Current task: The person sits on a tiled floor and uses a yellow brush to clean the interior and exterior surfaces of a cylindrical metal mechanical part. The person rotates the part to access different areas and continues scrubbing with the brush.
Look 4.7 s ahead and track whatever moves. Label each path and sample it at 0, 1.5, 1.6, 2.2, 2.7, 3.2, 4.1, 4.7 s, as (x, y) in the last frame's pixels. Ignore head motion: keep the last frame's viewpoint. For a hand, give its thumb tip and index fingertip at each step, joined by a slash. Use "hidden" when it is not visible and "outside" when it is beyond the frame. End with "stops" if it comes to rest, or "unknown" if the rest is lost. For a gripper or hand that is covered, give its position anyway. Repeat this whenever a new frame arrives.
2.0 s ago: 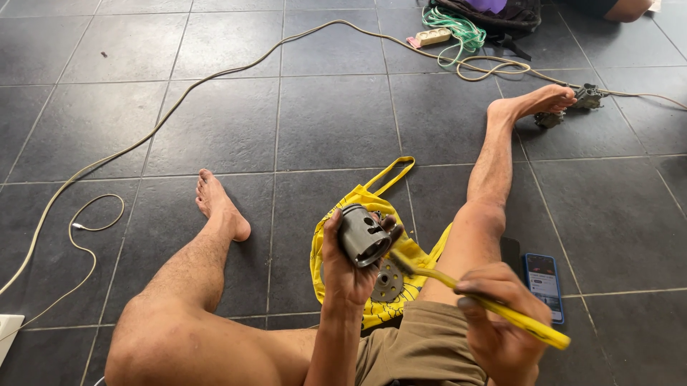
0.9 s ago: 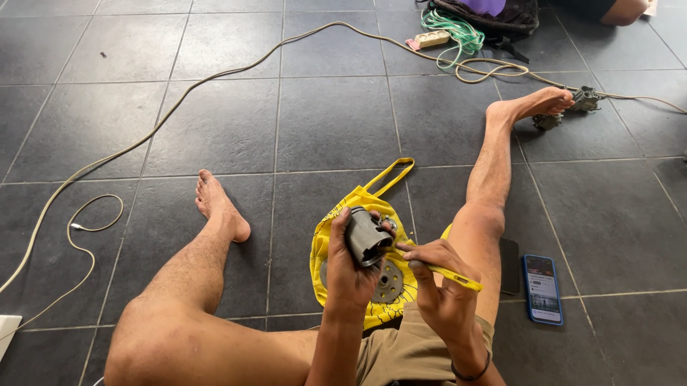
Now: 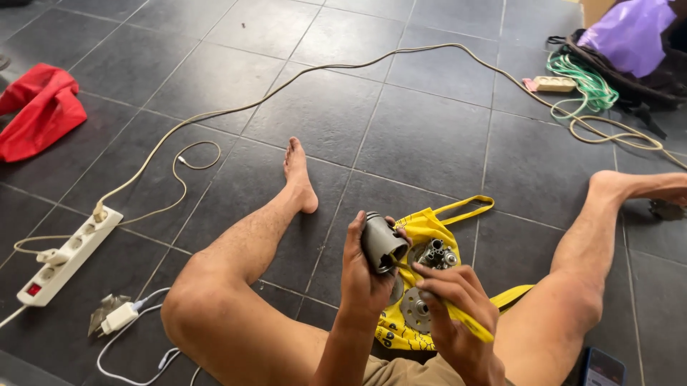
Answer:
grey metal piston: (382, 242) (448, 261) (445, 265) (432, 263) (436, 271) (438, 265) (431, 264) (427, 255)
yellow-handled wire brush: (442, 301) (494, 335) (482, 329) (475, 332) (470, 332) (470, 336) (459, 343) (475, 336)
left hand: (362, 215)/(379, 221) (430, 226)/(459, 244) (428, 227)/(455, 246) (414, 230)/(439, 239) (416, 232)/(440, 243) (421, 229)/(447, 240) (411, 228)/(440, 243) (409, 222)/(437, 235)
right hand: (425, 291)/(419, 286) (471, 315)/(464, 307) (462, 317)/(456, 309) (458, 321)/(453, 309) (455, 321)/(450, 306) (455, 324)/(448, 302) (445, 336)/(430, 321) (455, 325)/(451, 303)

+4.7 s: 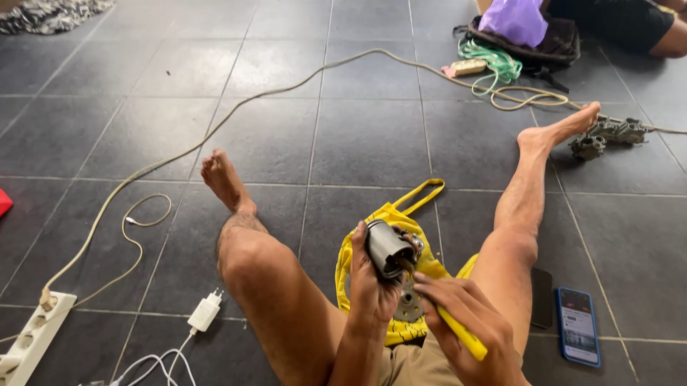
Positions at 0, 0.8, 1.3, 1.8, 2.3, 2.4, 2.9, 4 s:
grey metal piston: (389, 250) (396, 250) (391, 260) (392, 256) (415, 261) (412, 258) stops
yellow-handled wire brush: (441, 311) (461, 299) (459, 307) (456, 292) (571, 278) (571, 274) (540, 243) (486, 255)
left hand: (364, 225)/(393, 229) (371, 225)/(397, 227) (365, 229)/(390, 231) (364, 230)/(390, 231) (403, 256)/(400, 229) (410, 257)/(400, 227) (431, 262)/(418, 235) (442, 266)/(418, 234)
right hand: (422, 306)/(414, 287) (439, 291)/(434, 280) (436, 293)/(431, 288) (437, 284)/(430, 280) (584, 277)/(580, 265) (592, 271)/(599, 256) (571, 239)/(567, 232) (514, 247)/(515, 244)

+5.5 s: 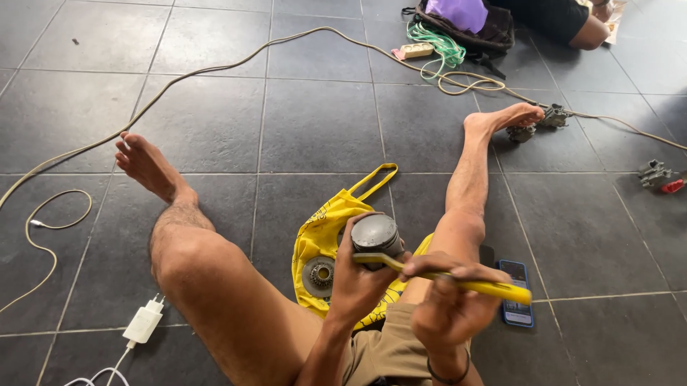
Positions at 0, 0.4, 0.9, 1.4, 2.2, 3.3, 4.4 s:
yellow-handled wire brush: (440, 277) (442, 269) (472, 271) (466, 262) (481, 246) (447, 256) (462, 249)
left hand: (407, 257)/(383, 221) (394, 262)/(380, 213) (414, 267)/(375, 227) (403, 263)/(375, 207) (406, 258)/(370, 204) (406, 255)/(356, 193) (402, 253)/(351, 192)
right hand: (450, 280)/(463, 277) (460, 274)/(470, 270) (492, 277)/(492, 270) (493, 264)/(497, 258) (501, 242)/(505, 240) (472, 252)/(472, 249) (486, 246)/(484, 244)

